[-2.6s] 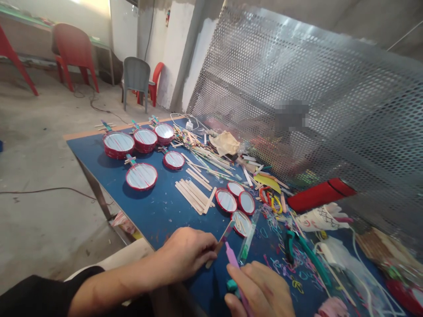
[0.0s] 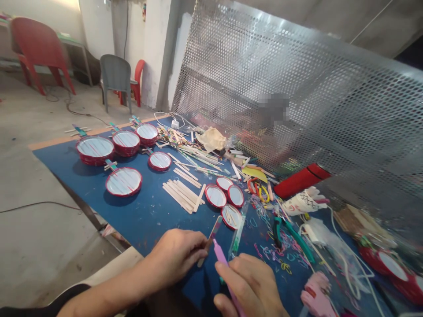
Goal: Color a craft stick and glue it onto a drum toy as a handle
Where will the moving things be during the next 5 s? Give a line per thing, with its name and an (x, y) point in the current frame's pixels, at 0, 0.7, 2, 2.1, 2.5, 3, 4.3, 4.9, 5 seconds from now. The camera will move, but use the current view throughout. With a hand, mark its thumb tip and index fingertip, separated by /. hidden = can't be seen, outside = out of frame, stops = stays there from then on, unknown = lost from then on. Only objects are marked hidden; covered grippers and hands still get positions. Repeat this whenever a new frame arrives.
colored wooden craft stick: (210, 240) (209, 240) (208, 236) (208, 235) (208, 234) (209, 235) (219, 242) (213, 233) (210, 232)
purple marker pen: (229, 276) (229, 276) (252, 247) (247, 249) (247, 249) (253, 246) (259, 242) (264, 252) (267, 267)
right hand: (224, 295)/(219, 270) (223, 298)/(219, 268) (237, 245)/(230, 239) (233, 248)/(227, 241) (233, 250)/(226, 243) (238, 243)/(232, 234) (243, 233)/(239, 233) (249, 247)/(245, 228) (251, 265)/(248, 233)

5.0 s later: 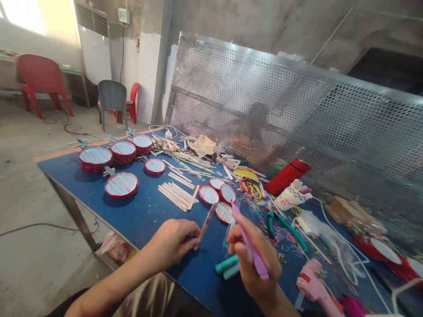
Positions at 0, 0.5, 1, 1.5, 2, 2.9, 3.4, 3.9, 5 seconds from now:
purple marker pen: (250, 241) (228, 267) (226, 264) (223, 259) (223, 259) (223, 256) (225, 254) (222, 260) hidden
right hand: (237, 243)/(233, 215) (219, 258)/(215, 245) (217, 249)/(214, 243) (215, 249)/(212, 242) (214, 250)/(211, 242) (217, 251)/(214, 241) (220, 248)/(217, 239) (218, 253)/(213, 244) unknown

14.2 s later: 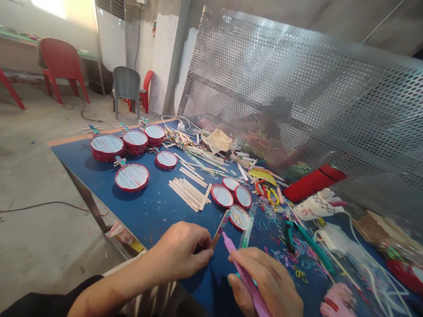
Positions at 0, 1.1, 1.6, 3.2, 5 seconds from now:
purple marker pen: (243, 273) (240, 273) (241, 274) (244, 268) (236, 268)
right hand: (238, 269)/(233, 253) (237, 270)/(230, 253) (238, 275)/(233, 258) (244, 288)/(235, 259) (236, 282)/(226, 258)

